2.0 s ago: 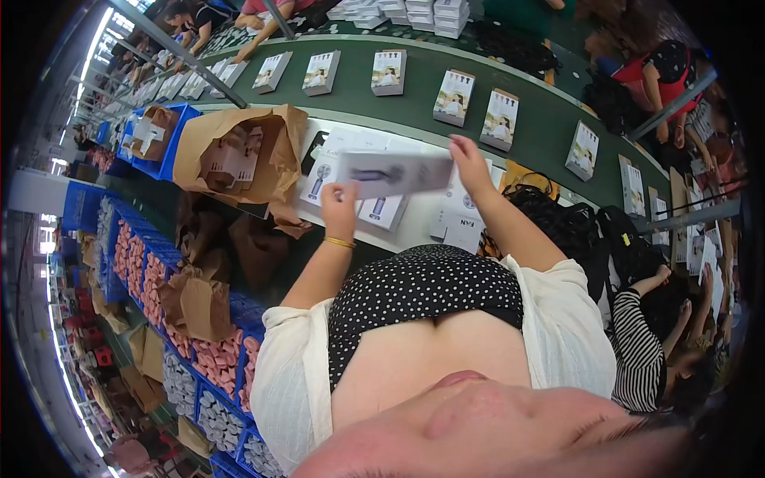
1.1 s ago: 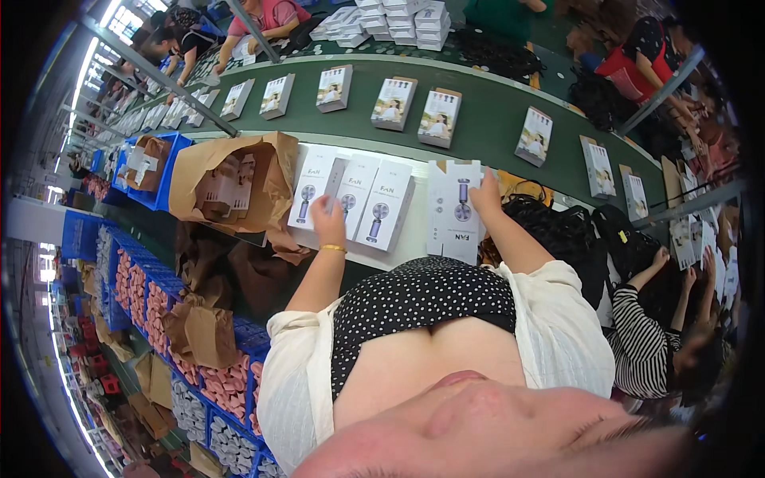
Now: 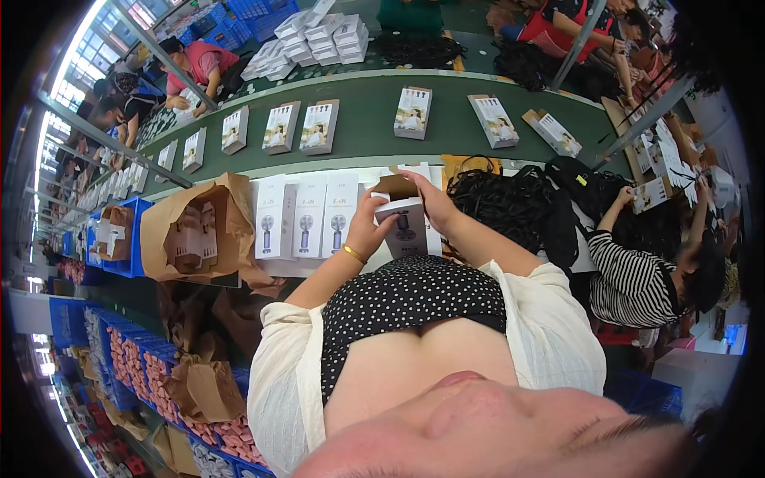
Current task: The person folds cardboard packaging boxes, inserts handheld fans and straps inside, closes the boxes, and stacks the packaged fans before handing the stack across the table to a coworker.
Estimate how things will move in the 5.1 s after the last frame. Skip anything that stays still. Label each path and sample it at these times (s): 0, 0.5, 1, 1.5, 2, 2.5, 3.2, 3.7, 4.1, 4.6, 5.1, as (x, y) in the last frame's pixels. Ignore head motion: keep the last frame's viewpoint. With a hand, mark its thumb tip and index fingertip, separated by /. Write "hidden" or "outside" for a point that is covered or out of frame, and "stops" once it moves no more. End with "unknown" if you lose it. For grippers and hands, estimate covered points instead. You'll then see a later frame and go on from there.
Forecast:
white fan box: (404, 217) (395, 222) (369, 215) (300, 222) stops
white fan box: hidden hidden (412, 215) (417, 213) (409, 204) (399, 219) (408, 219) (405, 219) (379, 209) (331, 214) (334, 221)
white fan box: hidden hidden hidden hidden hidden hidden hidden hidden (421, 233) (422, 210) (420, 211)
left hand: (395, 219)/(385, 202) (393, 231)/(380, 218) (342, 229)/(324, 229) (299, 260)/(306, 263) (337, 233)/(327, 228) (367, 198)/(357, 183) (395, 219)/(385, 199) (398, 227)/(383, 213) (343, 219)/(337, 227) (337, 254)/(345, 258) (327, 259)/(338, 264)
right hand: (414, 178)/(399, 173) (405, 215)/(391, 205) (397, 165)/(390, 161) (414, 204)/(429, 172) (415, 177)/(417, 160) (405, 203)/(400, 188) (409, 187)/(397, 174) (405, 213)/(391, 202) (414, 160)/(409, 155) (421, 198)/(437, 179) (423, 194)/(437, 169)

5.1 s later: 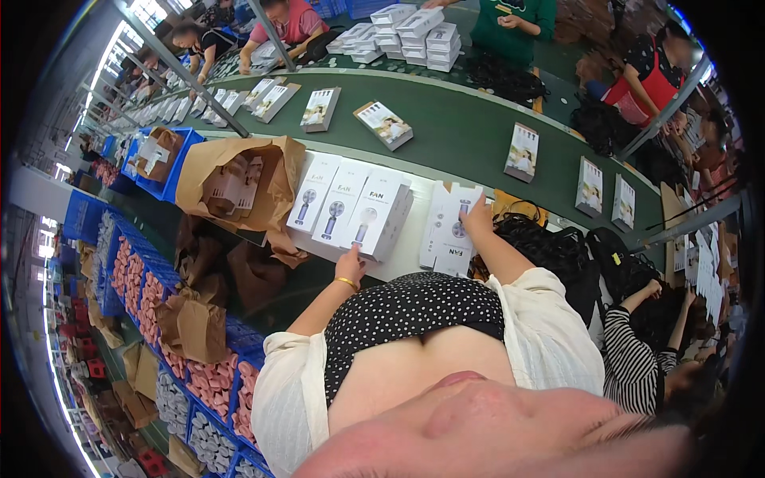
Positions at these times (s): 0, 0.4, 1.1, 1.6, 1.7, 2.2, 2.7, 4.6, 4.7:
white fan box: (454, 229) (434, 224) (448, 229) (439, 235) (437, 235) (419, 227) (313, 191) (316, 183) (316, 183)
white fan box: hidden hidden hidden hidden hidden hidden (453, 230) (434, 229) (434, 231)
left hand: (352, 245)/(361, 253) (383, 206)/(381, 209) (436, 216)/(438, 199) (431, 237)/(429, 218) (429, 238)/(425, 220) (401, 228)/(385, 215) (292, 219)/(299, 224) (425, 231)/(424, 209) (425, 232)/(424, 210)
right hand: (462, 214)/(483, 195) (449, 215)/(452, 203) (466, 208)/(471, 193) (452, 225)/(441, 206) (448, 231)/(436, 211) (443, 194)/(439, 180) (459, 210)/(478, 197) (454, 204)/(442, 191) (450, 211)/(440, 195)

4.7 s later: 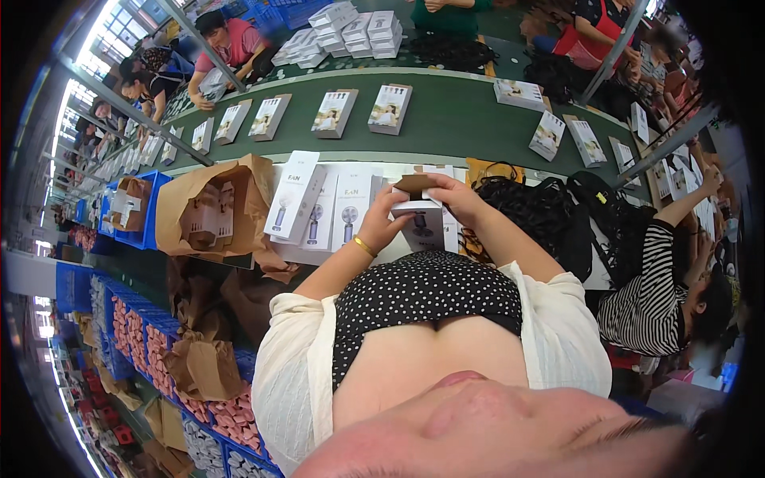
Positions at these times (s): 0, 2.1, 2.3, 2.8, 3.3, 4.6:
white fan box: (290, 235) (286, 193) (299, 185) (311, 200) stops
white fan box: (351, 208) (351, 208) (351, 208) (362, 205) (387, 210) (366, 194)
white fan box: (290, 194) (306, 207) (316, 204) (333, 204) (339, 205) (339, 207)
white fan box: (420, 214) (327, 209) (327, 209) (366, 207) (382, 211) (385, 213)
left hand: (410, 219)/(404, 197) (280, 192)/(293, 203) (294, 191)/(312, 201) (302, 201)/(309, 205) (293, 227)/(295, 219) (303, 215)/(314, 217)
right hand: (431, 192)/(416, 178) (409, 199)/(413, 208) (413, 203)/(419, 213) (415, 200)/(407, 210) (421, 205)/(412, 215) (419, 202)/(420, 208)

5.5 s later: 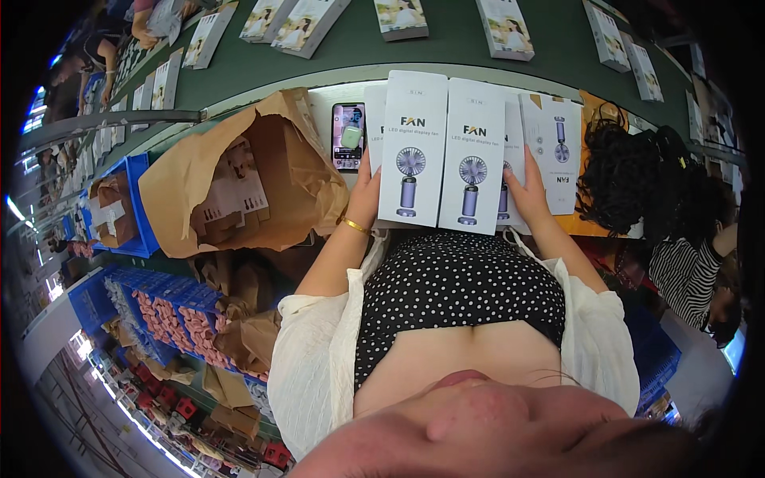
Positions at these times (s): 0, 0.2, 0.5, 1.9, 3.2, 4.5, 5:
white fan box: (512, 161) (518, 161) (518, 164) (488, 174) (504, 169) stops
white fan box: (412, 149) (417, 148) (419, 145) (394, 168) stops
white fan box: (473, 158) (477, 156) (476, 153) (453, 165) stops
left hand: (382, 166)/(374, 148) (387, 164)/(379, 145) (391, 158)/(383, 142) (351, 201)/(341, 186) (445, 449)/(439, 445) (226, 218)/(234, 218) (233, 216)/(232, 218)
right hand: (507, 173)/(527, 146) (514, 169)/(531, 144) (513, 165)/(526, 141) (482, 182)/(474, 149) (600, 419)/(619, 398) (468, 394)/(467, 379) (486, 391)/(460, 382)

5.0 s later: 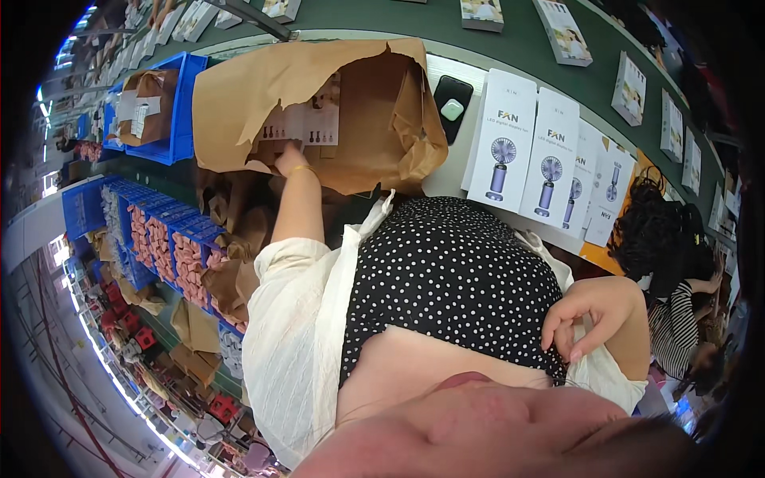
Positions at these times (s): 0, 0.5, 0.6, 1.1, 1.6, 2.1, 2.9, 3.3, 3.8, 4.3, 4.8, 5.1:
bundle of flat fan cartons: (301, 119) (310, 109) (309, 109) (327, 107) (323, 108) (319, 117) (331, 112) (343, 96) (375, 76) (591, 167) (595, 175) (594, 173)
left hand: (290, 139)/(285, 142) (331, 125)/(328, 119) (327, 120)/(328, 107) (315, 114)/(318, 106) (302, 101)/(301, 93) (282, 108)/(275, 92) (324, 117)/(308, 82) (341, 111)/(321, 74) (363, 118)/(311, 66) (583, 162)/(564, 125) (586, 163)/(575, 153) (589, 154)/(574, 127)
right hand: (574, 358)/(550, 349) (567, 357)/(543, 349) (567, 355)/(543, 347) (569, 361)/(546, 351) (567, 360)/(545, 351) (560, 362)/(538, 352) (559, 358)/(537, 347) (560, 356)/(537, 346) (599, 335)/(583, 310) (624, 193)/(615, 161) (605, 185)/(610, 167) (594, 147)/(606, 134)

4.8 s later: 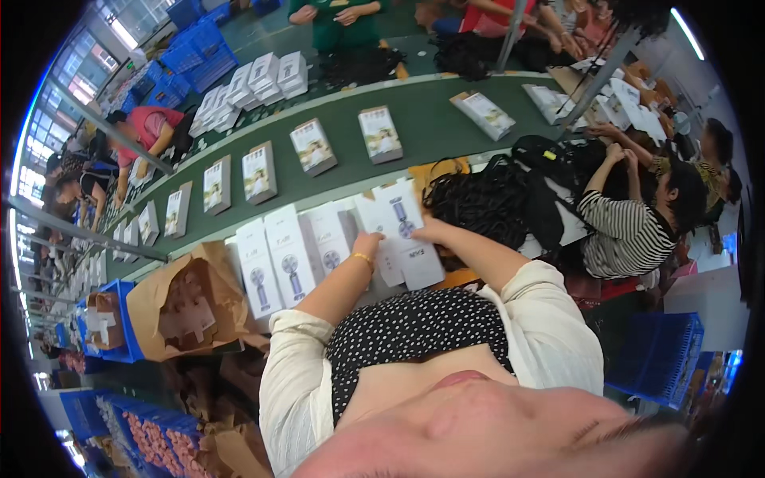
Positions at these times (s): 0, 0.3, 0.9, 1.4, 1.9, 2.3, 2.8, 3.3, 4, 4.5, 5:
bundle of flat fan cartons: (400, 234) (409, 239) (432, 332) stops
white fan box: hidden (416, 233) (403, 260) (412, 261) (395, 272) (398, 285) (383, 251) (324, 262) (320, 256) stops
white fan box: hidden hidden hidden hidden hidden hidden hidden (403, 239) (390, 239) (403, 254) (399, 256)
left hand: (385, 233)/(377, 233) (383, 224)/(364, 214) (370, 218)/(367, 219) (373, 231)/(360, 206) (389, 264)/(378, 241) (405, 278)/(387, 258) (338, 266)/(338, 271) (335, 298)/(341, 297) (349, 237)/(337, 233) (364, 233)/(356, 218) (365, 232)/(356, 215)
right hand: (413, 233)/(413, 215) (397, 211)/(403, 192) (411, 231)/(406, 215) (425, 222)/(418, 196) (411, 231)/(390, 215) (418, 259)/(404, 245) (448, 184)/(438, 175) (397, 222)/(410, 188) (402, 210)/(398, 192) (416, 233)/(407, 209) (415, 236)/(405, 211)

